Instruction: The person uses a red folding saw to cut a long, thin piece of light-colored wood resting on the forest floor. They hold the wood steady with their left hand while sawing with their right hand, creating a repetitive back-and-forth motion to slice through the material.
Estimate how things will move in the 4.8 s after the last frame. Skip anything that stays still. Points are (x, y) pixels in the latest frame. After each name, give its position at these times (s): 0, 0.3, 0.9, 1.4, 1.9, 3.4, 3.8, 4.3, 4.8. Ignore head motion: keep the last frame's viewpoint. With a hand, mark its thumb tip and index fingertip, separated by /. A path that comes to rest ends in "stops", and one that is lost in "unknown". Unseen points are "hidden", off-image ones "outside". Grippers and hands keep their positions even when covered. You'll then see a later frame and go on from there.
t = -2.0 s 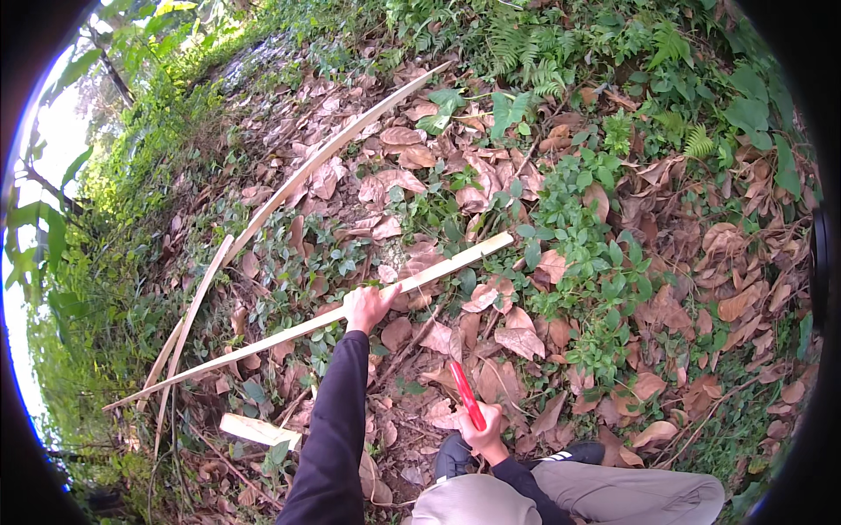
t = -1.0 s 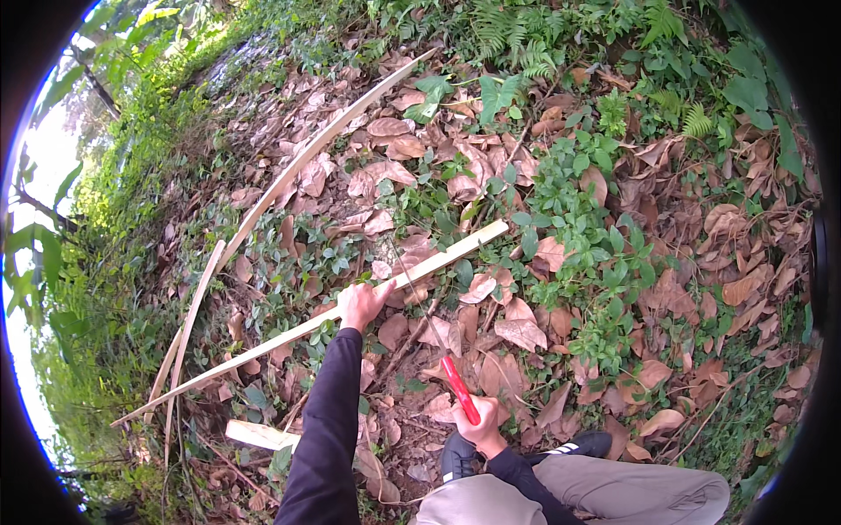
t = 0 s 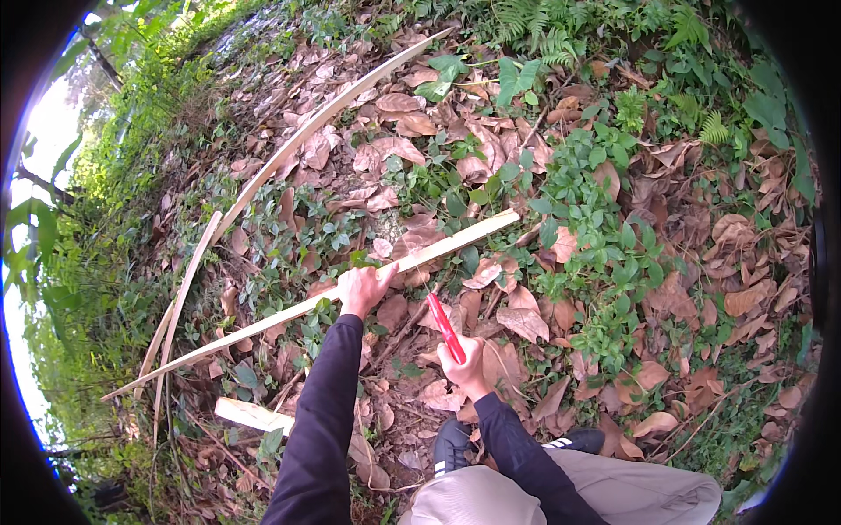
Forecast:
red-handled folding saw: (432, 298) (424, 302) (445, 328) (467, 346) (466, 362) (467, 329) (437, 294) (448, 323) (460, 339)
long straight pale wood strip: (334, 294) (333, 295) (328, 289) (336, 302) (335, 311) stops
left hand: (397, 267)/(372, 283) (396, 267)/(371, 283) (393, 268)/(366, 278) (399, 283)/(381, 279) stops
right hand: (442, 344)/(449, 354) (432, 349)/(439, 358) (449, 372)/(454, 383) (478, 395)/(486, 395) (478, 408)/(476, 421) (482, 360)/(479, 385) (450, 323)/(451, 348) (459, 352)/(461, 373) (473, 371)/(472, 395)

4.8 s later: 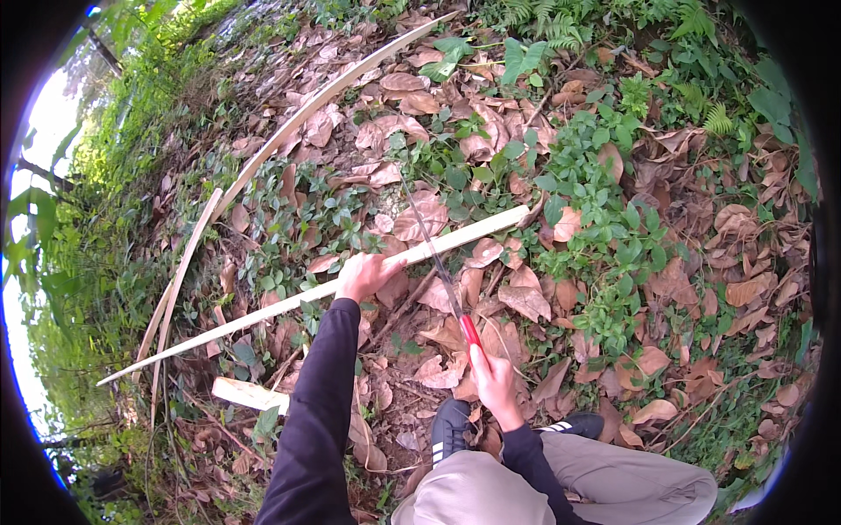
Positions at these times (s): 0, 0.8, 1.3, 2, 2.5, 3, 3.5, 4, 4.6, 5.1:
red-handled folding saw: (463, 315) (432, 266) (475, 354) (465, 294) (446, 234) (432, 285) (428, 267) (429, 257) (437, 273) (433, 246)
long straight pale wood strip: (334, 286) (335, 287) (335, 285) (325, 261) (329, 258) (327, 278) (337, 285) (337, 274) stops
left hand: (403, 264)/(381, 269) (405, 263)/(382, 270) (407, 263)/(389, 261) (382, 241)/(371, 236) (379, 236)/(368, 233) (380, 261)/(370, 259) (397, 269)/(384, 266) (391, 256)/(383, 253) (403, 256)/(391, 256) (406, 252)/(392, 254)
right hand: (474, 348)/(473, 374) (442, 289)/(447, 314) (482, 396)/(485, 413) (477, 356)/(482, 368) (462, 280)/(469, 296) (439, 337)/(449, 350) (435, 321)/(443, 334) (437, 315)/(446, 328) (446, 328)/(453, 338) (439, 298)/(447, 309)

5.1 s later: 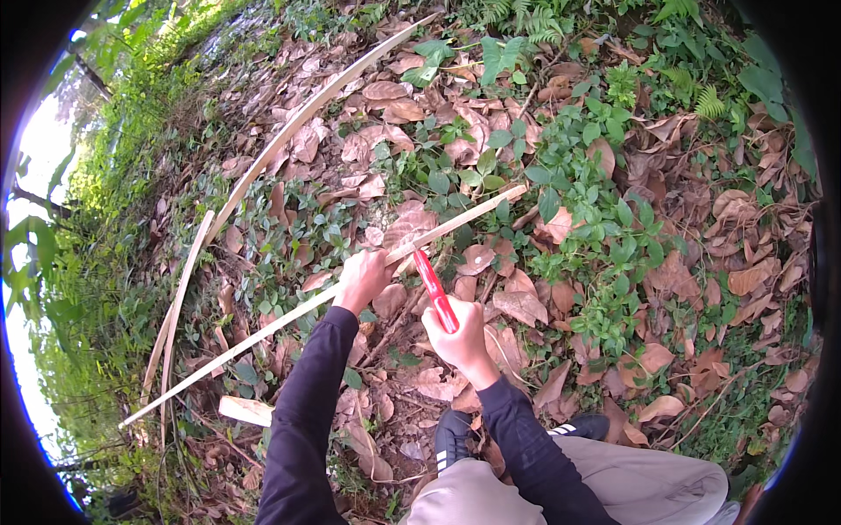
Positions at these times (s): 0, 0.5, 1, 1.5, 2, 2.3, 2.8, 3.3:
red-handled folding saw: (419, 256) (417, 263) (424, 265) (441, 314) (423, 281) (415, 277) (409, 249) (403, 244)
long straight pale wood strip: (335, 290) (326, 282) (325, 276) (320, 276) (316, 265) (313, 260) (316, 257) (315, 266)
left hand: (397, 261)/(384, 264) (387, 255)/(377, 257) (381, 250)/(374, 252) (370, 254)/(368, 252) (371, 239)/(364, 241) (368, 235)/(363, 236) stops
right hand: (428, 308)/(438, 319) (428, 317)/(436, 327) (434, 319)/(443, 332) (452, 374)/(456, 379) (440, 343)/(444, 349) (429, 342)/(436, 350) (419, 318)/(428, 328) (416, 306)/(424, 315)

